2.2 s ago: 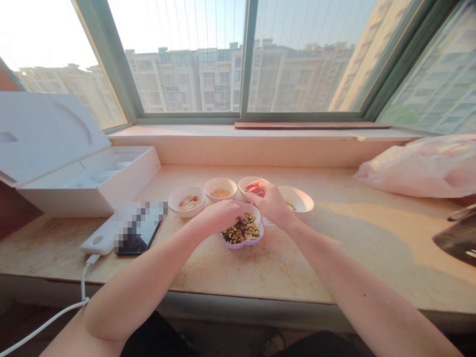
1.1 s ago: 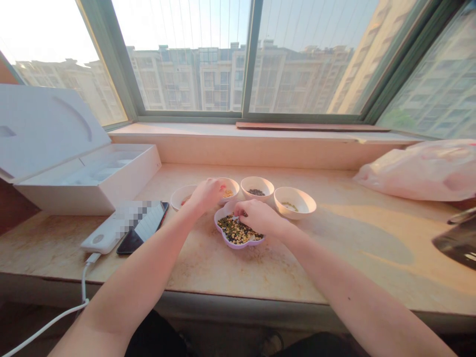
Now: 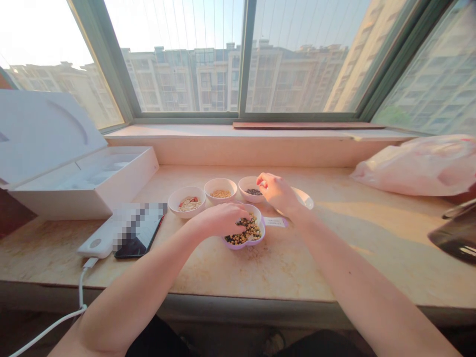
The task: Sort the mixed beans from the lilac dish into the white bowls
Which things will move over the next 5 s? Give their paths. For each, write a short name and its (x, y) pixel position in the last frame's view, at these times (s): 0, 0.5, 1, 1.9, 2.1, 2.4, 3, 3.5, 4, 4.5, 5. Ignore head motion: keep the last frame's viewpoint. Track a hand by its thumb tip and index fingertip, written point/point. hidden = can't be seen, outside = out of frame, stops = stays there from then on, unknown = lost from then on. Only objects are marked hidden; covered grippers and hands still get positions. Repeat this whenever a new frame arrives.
yellow bean: hidden (247, 224) (245, 217) (221, 191) hidden hidden hidden hidden hidden hidden hidden
black bean: hidden hidden hidden hidden hidden (232, 225) (229, 217) (255, 186) hidden hidden hidden
yellow bean: hidden hidden hidden hidden hidden hidden hidden hidden hidden (242, 221) (233, 209)
left hand: (244, 227)/(241, 232) (242, 222)/(246, 232) (240, 218)/(243, 223) (219, 192)/(220, 202) (220, 193)/(221, 202) (223, 198)/(223, 205) (226, 194)/(230, 201) (237, 230)/(242, 227) unknown
right hand: (264, 187)/(257, 188) (258, 190)/(256, 190) (257, 191)/(253, 192) (237, 243)/(226, 230) (235, 239)/(231, 235) (239, 227)/(232, 232) (239, 219)/(232, 224) (258, 188)/(254, 190) (262, 188)/(254, 187) (262, 187)/(257, 184) (260, 188)/(254, 189)

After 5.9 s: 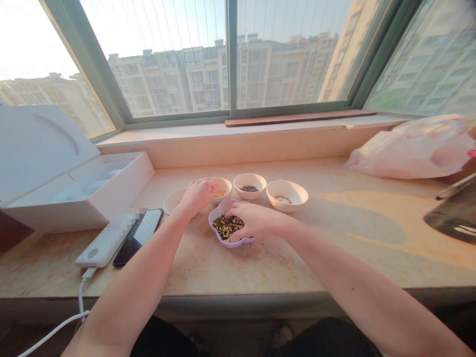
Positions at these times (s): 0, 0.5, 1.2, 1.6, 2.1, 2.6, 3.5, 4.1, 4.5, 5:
black bean: hidden (231, 224) (234, 196) (233, 191) (252, 180) hidden hidden hidden hidden hidden
yellow bean: hidden hidden hidden hidden hidden hidden (242, 210) (219, 190) hidden hidden
left hand: (213, 189)/(214, 196) (216, 190)/(221, 191) (232, 196)/(240, 198) (229, 188)/(232, 192) (213, 190)/(215, 197) (242, 235)/(244, 229) (240, 213)/(240, 219) (218, 189)/(220, 194) (221, 191)/(223, 195) (221, 193)/(221, 201)
right hand: (232, 242)/(229, 227) (236, 224)/(229, 229) (231, 197)/(231, 206) (237, 184)/(236, 200) (254, 182)/(251, 183) (250, 187)/(246, 187) (247, 189)/(243, 191) (228, 242)/(221, 224) (224, 230)/(225, 232) (231, 227)/(227, 229)

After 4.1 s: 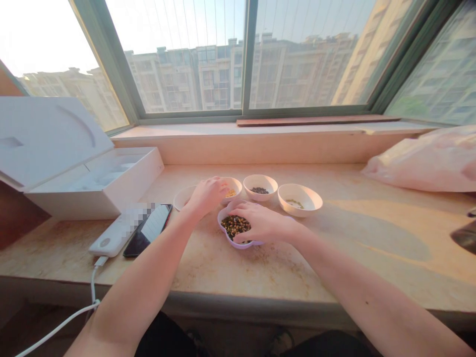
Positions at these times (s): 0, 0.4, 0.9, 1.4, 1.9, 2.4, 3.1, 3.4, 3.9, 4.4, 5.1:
green mung bean: hidden hidden hidden (232, 223) (245, 199) (286, 186) hidden hidden hidden hidden hidden
yellow bean: hidden hidden hidden hidden hidden hidden (245, 218) (248, 209) (231, 183) hidden hidden
left hand: (227, 188)/(228, 193) (230, 190)/(232, 195) (230, 192)/(230, 201) (231, 192)/(230, 201) (230, 196)/(238, 198) (236, 217)/(241, 227) (239, 218)/(244, 226) (240, 211)/(249, 215) (224, 187)/(234, 184) (221, 193)/(226, 195) (225, 194)/(230, 197)
right hand: (236, 243)/(228, 224) (231, 230)/(232, 232) (238, 227)/(234, 229) (239, 224)/(231, 229) (250, 204)/(245, 204) (290, 188)/(286, 189) (295, 198)/(287, 196) (292, 196)/(286, 194) (272, 189)/(270, 191) (239, 238)/(236, 230) (242, 227)/(236, 230)

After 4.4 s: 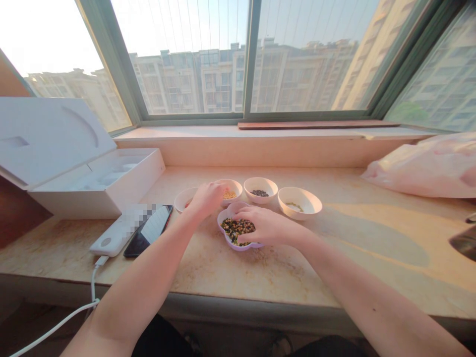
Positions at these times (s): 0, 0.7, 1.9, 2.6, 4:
black bean: hidden hidden hidden (238, 223) (261, 186)
left hand: (222, 195)/(227, 196) (225, 196)/(231, 199) (233, 196)/(239, 199) (233, 195)/(240, 199) (238, 218)/(247, 223)
right hand: (239, 240)/(235, 232) (242, 229)/(236, 232) unknown

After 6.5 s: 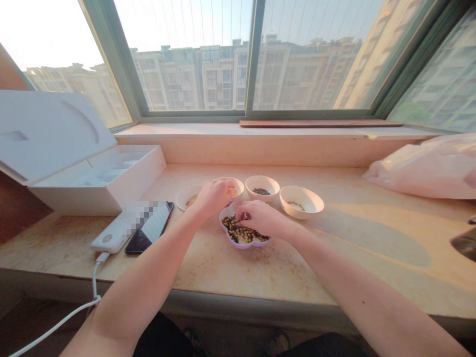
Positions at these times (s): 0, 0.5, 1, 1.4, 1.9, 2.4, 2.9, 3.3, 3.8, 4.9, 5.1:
green mung bean: (237, 222) (239, 219) (279, 186) (291, 196) hidden hidden hidden hidden hidden hidden hidden
yellow bean: hidden hidden hidden hidden (255, 220) (226, 186) (211, 165) (221, 174) (229, 183) hidden hidden
green mung bean: hidden hidden hidden hidden hidden hidden hidden hidden (238, 221) (289, 194) (293, 198)
left hand: (231, 192)/(234, 195) (232, 191)/(235, 195) (247, 224)/(250, 230) (249, 226)/(245, 237) (251, 217)/(254, 225) (225, 188)/(227, 194) (210, 167)/(214, 164) (218, 177)/(223, 174) (227, 185)/(232, 183) (236, 217)/(242, 225) (235, 218)/(243, 227)
right hand: (242, 223)/(238, 227) (241, 218)/(244, 224) (285, 189)/(278, 190) (298, 205)/(291, 203) (290, 196)/(289, 197) (254, 209)/(252, 211) (240, 242)/(238, 227) (245, 228)/(240, 231) (247, 224)/(237, 226) (294, 197)/(288, 198) (302, 206)/(292, 205)

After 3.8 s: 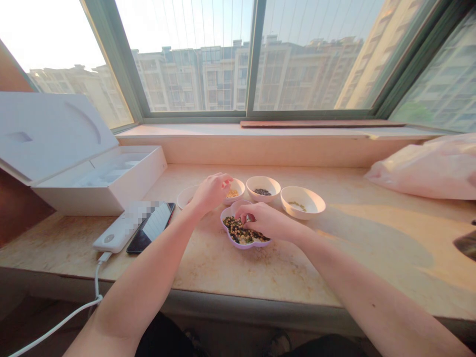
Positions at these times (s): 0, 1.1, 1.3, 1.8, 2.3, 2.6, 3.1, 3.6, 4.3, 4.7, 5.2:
green mung bean: (239, 221) (290, 194) (294, 198) hidden hidden hidden hidden hidden hidden hidden hidden
yellow bean: hidden hidden hidden hidden hidden hidden (250, 218) (229, 189) hidden hidden hidden
left hand: (228, 185)/(233, 183) (237, 217)/(243, 225) (236, 219)/(244, 228) (238, 220)/(244, 229) (248, 223)/(244, 234) (247, 224)/(245, 234) (245, 220)/(245, 227) (229, 190)/(227, 197) (231, 191)/(231, 196) (233, 193)/(232, 200) (232, 194)/(232, 201)
right hand: (248, 224)/(238, 226) (295, 198)/(289, 199) (303, 206)/(293, 206) (294, 204)/(291, 203) (292, 199)/(289, 200) (291, 199)/(288, 200) (287, 198)/(286, 198) (276, 192)/(274, 193) unknown

